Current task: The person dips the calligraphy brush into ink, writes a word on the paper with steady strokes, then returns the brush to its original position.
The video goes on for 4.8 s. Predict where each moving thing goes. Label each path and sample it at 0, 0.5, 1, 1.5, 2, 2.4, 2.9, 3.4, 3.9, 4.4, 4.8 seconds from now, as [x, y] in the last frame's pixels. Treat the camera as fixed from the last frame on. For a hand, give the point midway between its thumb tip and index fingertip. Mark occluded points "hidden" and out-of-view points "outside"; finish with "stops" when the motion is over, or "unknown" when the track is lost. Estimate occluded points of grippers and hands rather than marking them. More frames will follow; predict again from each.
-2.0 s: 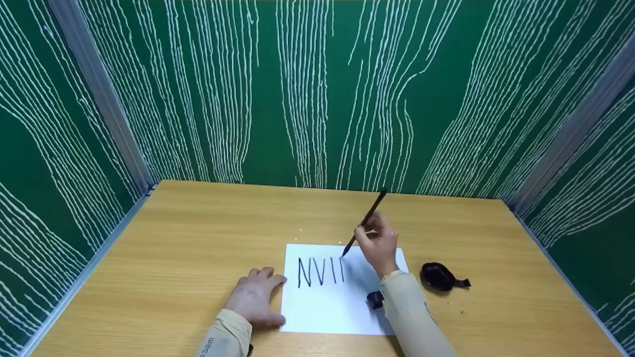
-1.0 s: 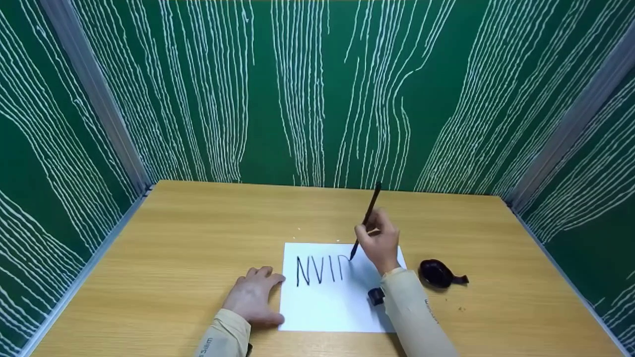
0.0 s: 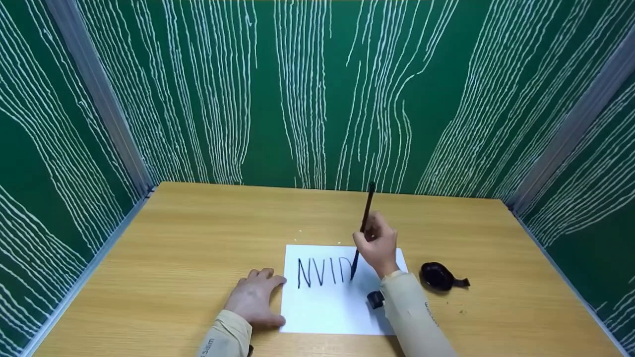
dark calligraphy brush: [362, 231] [355, 234] [353, 234] [361, 229] [381, 224] [380, 223] [379, 224] [378, 226] [378, 230] [375, 235] [373, 237]
right hand: [372, 226] [366, 228] [363, 229] [371, 225] [392, 221] [391, 221] [390, 223] [388, 224] [389, 226] [386, 230] [385, 231]

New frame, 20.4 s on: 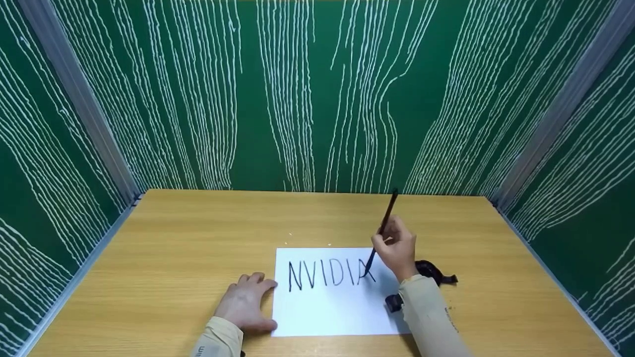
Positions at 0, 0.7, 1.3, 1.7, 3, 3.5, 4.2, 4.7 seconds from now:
dark calligraphy brush: [381, 232] [382, 233] [384, 232] [385, 232] [395, 215] [400, 215] [411, 223] [429, 224]
right hand: [391, 229] [394, 228] [395, 228] [396, 227] [409, 208] [416, 204] [426, 207] [439, 211]

